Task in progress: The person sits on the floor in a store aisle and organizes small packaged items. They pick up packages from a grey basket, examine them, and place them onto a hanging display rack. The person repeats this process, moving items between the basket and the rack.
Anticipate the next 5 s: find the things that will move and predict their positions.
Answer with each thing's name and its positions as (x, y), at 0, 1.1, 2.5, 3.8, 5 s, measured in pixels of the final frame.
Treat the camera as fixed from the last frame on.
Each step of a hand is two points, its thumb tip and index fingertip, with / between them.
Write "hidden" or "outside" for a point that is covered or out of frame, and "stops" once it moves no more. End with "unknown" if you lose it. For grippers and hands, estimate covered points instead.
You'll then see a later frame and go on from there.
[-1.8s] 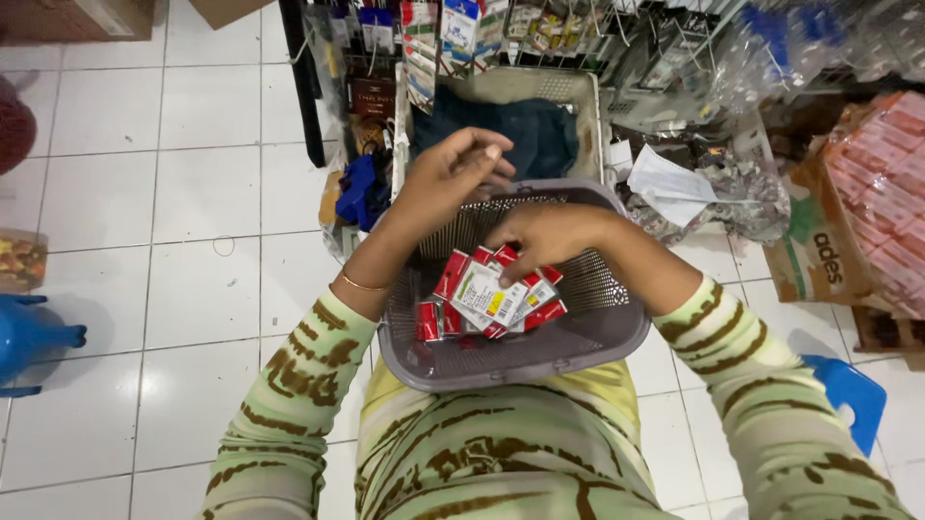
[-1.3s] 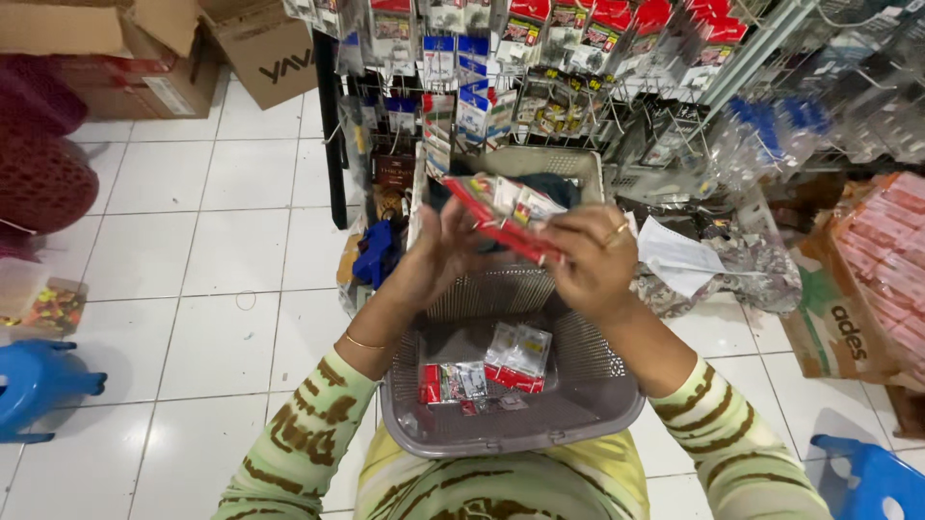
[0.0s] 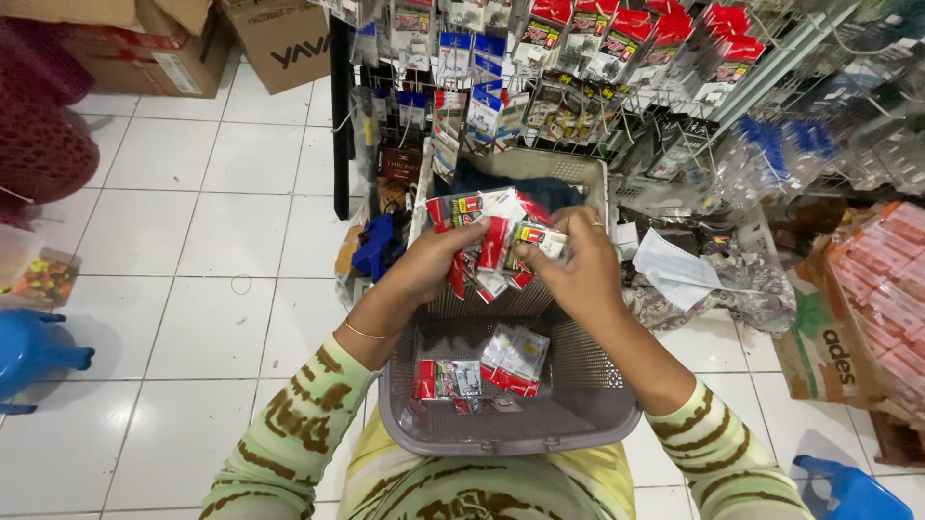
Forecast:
bunch of red-topped packets: (484, 238) (487, 217) (477, 207) (446, 210) (447, 207)
red-topped tackle packet: (523, 243) (497, 237) (430, 18) outside outside
red-topped tackle packet: hidden hidden (486, 230) (461, 223) (463, 220)
left hand: (493, 221)/(495, 221) (490, 270)/(491, 244) (483, 231)/(489, 219) (452, 222)/(463, 213) (452, 219)/(465, 212)
right hand: (519, 250)/(555, 242) (518, 254)/(526, 225) (420, 37)/outside outside outside

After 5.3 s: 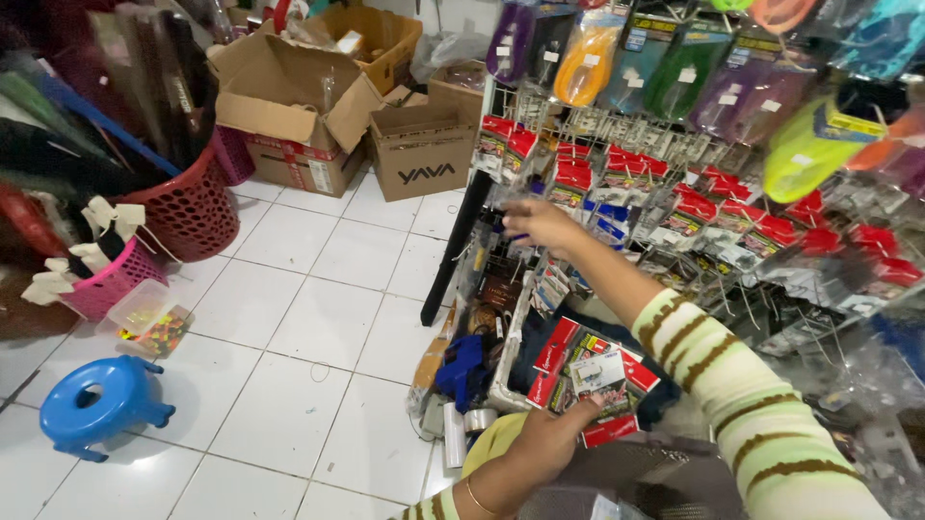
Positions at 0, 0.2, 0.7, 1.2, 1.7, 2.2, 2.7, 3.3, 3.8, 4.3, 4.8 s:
bunch of red-topped packets: (590, 378) (585, 373) (584, 363) (599, 369) (595, 369) (582, 357) (586, 357) (604, 377) (606, 379) (600, 375) (576, 360)
red-topped tackle packet: (603, 396) (597, 388) (590, 376) (625, 397) (647, 378) (640, 392) (677, 316) (514, 168) (491, 139) stops
left hand: (598, 397)/(598, 390) (594, 392)/(588, 394) (601, 388)/(574, 357) (623, 387)/(603, 363) (634, 396)/(612, 363) (606, 375)/(588, 354) (602, 369)/(578, 344) (608, 387)/(595, 364) (613, 388)/(604, 377) (606, 389)/(593, 371) (596, 378)/(572, 354)
right hand: (506, 222)/(502, 206) (559, 262)/(547, 260) (631, 406)/(654, 361) (650, 387)/(664, 356) (688, 367)/(705, 366) (669, 391)/(665, 361) (693, 351)/(698, 344) (529, 211)/(526, 166) (492, 174)/(504, 139) (514, 228)/(506, 208) (657, 361)/(653, 324)

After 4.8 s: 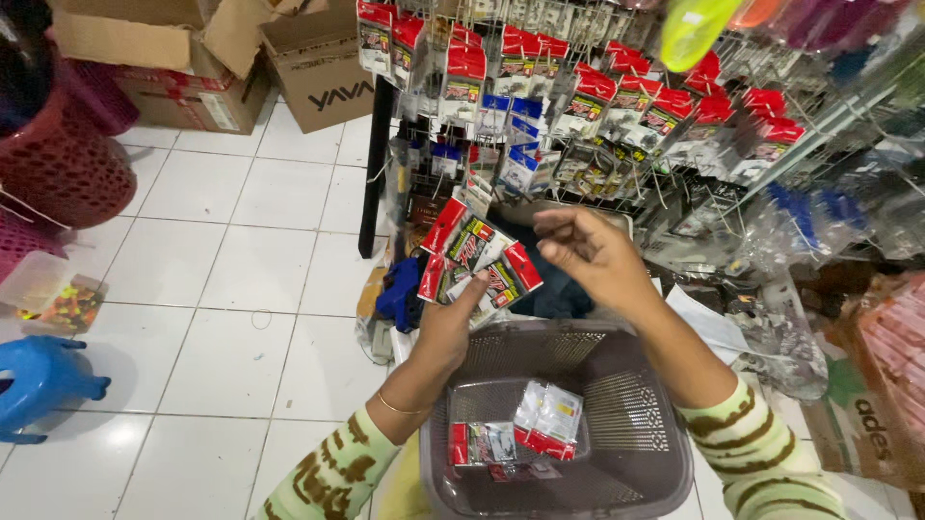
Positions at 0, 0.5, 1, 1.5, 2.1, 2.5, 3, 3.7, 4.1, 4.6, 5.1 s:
bunch of red-topped packets: (474, 263) (467, 267) (471, 270) (478, 267) (482, 263) (492, 262) (496, 287) (505, 286) (517, 290) (507, 296) (505, 293)
red-topped tackle packet: (500, 282) (503, 279) (565, 259) (610, 151) (593, 110) (590, 101) stops
red-topped tackle packet: hidden hidden (483, 251) (492, 249) (494, 247) (507, 249) (530, 251) (572, 223) (504, 185) (382, 61) (365, 35)
left hand: (492, 277)/(472, 259) (487, 264)/(466, 241) (489, 268)/(465, 247) (501, 268)/(471, 251) (494, 267)/(471, 254) (508, 270)/(486, 255) (518, 285)/(508, 268) (524, 292)/(512, 264) (533, 295)/(526, 266) (512, 293)/(514, 281) (509, 291)/(515, 280)
right hand: (540, 250)/(537, 216) (515, 293)/(521, 282) (582, 242)/(592, 223) (624, 149)/(624, 126) (608, 123)/(612, 91) (565, 168)/(566, 149) (528, 278)/(532, 250) (576, 240)/(582, 213) (526, 199)/(518, 170) (400, 103)/(392, 54) (381, 71)/(380, 27)

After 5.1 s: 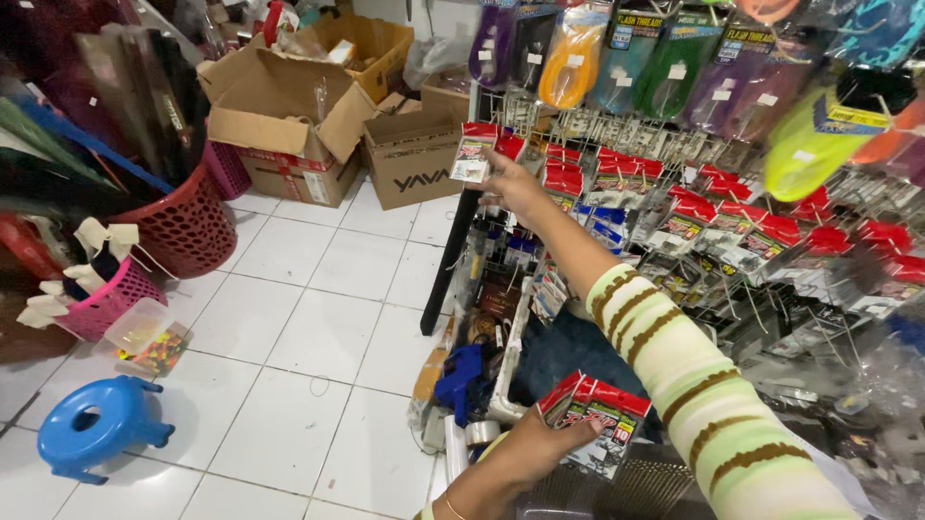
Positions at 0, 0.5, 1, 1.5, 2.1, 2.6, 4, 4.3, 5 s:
bunch of red-topped packets: (596, 420) (604, 426) (606, 426) (597, 417) (575, 401) stops
red-topped tackle packet: (608, 429) (619, 435) (622, 436) (618, 430) (623, 419) (650, 400) outside (910, 289) (862, 217)
left hand: (602, 421)/(605, 405) (610, 428)/(614, 415) (612, 426)/(613, 409) (608, 417)/(605, 402) (614, 410)/(590, 372) (609, 416)/(595, 386) (599, 419)/(584, 390) (601, 421)/(590, 391) (596, 413)/(576, 381)
right hand: (481, 183)/(484, 146) (479, 177)/(477, 142) (475, 176)/(483, 145) (543, 304)/(531, 294) (619, 441)/(627, 399) (646, 412)/(655, 383) (921, 315)/outside (904, 309)/outside (823, 244)/(837, 205)

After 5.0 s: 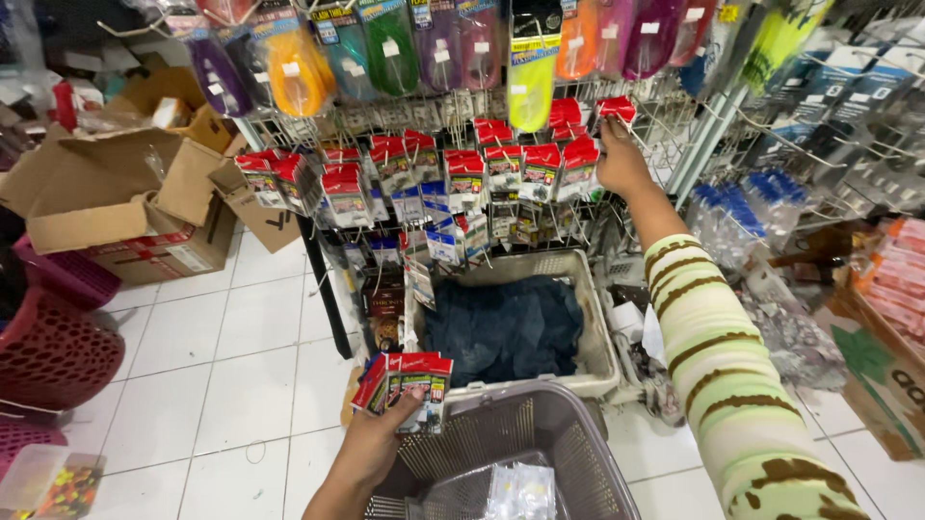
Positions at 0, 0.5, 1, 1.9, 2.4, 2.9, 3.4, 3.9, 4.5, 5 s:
bunch of red-topped packets: (406, 387) (410, 384) (430, 367) (417, 379) (414, 383) (414, 379) (420, 377) (423, 394) (445, 402) (466, 424)
red-topped tackle packet: (423, 391) (430, 387) (452, 371) (564, 296) (660, 176) (637, 171) stops
red-topped tackle packet: hidden hidden hidden (438, 376) (434, 379) (436, 374) (444, 369) (465, 367) (413, 280) (267, 210)
red-topped tackle packet: hidden hidden hidden hidden hidden hidden hidden (439, 408) (455, 414) (476, 437)
left hand: (418, 390)/(404, 367) (423, 384)/(406, 362) (459, 368)/(442, 344) (439, 394)/(428, 364) (431, 392)/(422, 367) (434, 387)/(423, 359) (444, 383)/(431, 358) (430, 382)/(446, 372) (450, 393)/(458, 385) (465, 412)/(477, 403)
right hand: (603, 156)/(603, 119) (599, 205)/(596, 187) (466, 384)/(470, 345) (578, 286)/(600, 261) (685, 170)/(677, 150) (650, 190)/(657, 164) (470, 387)/(472, 362) (484, 367)/(490, 355) (431, 271)/(425, 259) (286, 206)/(262, 186)

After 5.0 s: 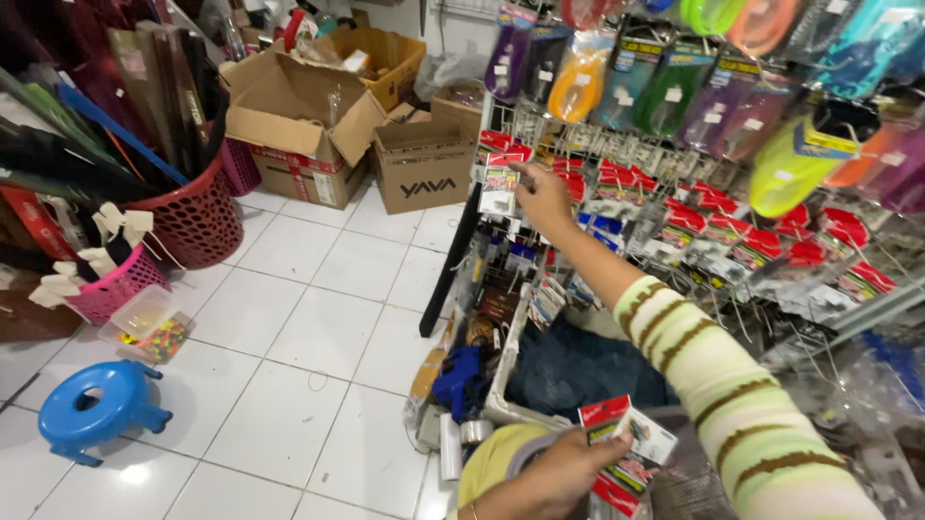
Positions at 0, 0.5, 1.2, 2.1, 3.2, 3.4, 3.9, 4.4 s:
grey plastic basket: (665, 484) (665, 484) (665, 484) outside outside stops
bunch of red-topped packets: (626, 451) (622, 440) (611, 429) (635, 376) (612, 370) (616, 371) (628, 375) (622, 379)
red-topped tackle packet: (502, 183) (490, 160) (522, 171) stops
red-topped tackle packet: (633, 468) (631, 458) (621, 445) (655, 395) (664, 352) (665, 342) (651, 354) (655, 302)
left hand: (632, 440)/(641, 436) (626, 427)/(632, 435) (614, 418)/(621, 415) (664, 373)/(654, 368) (616, 359)/(627, 359) (626, 356)/(632, 362) (645, 355)/(645, 371) (637, 366)/(647, 356)
right hand: (519, 187)/(508, 162) (505, 164)/(502, 142) (515, 261)/(512, 251) (645, 472)/(647, 454) (690, 363)/(704, 347) (685, 366)/(703, 358) (673, 375)/(684, 352) (668, 325)/(693, 291)

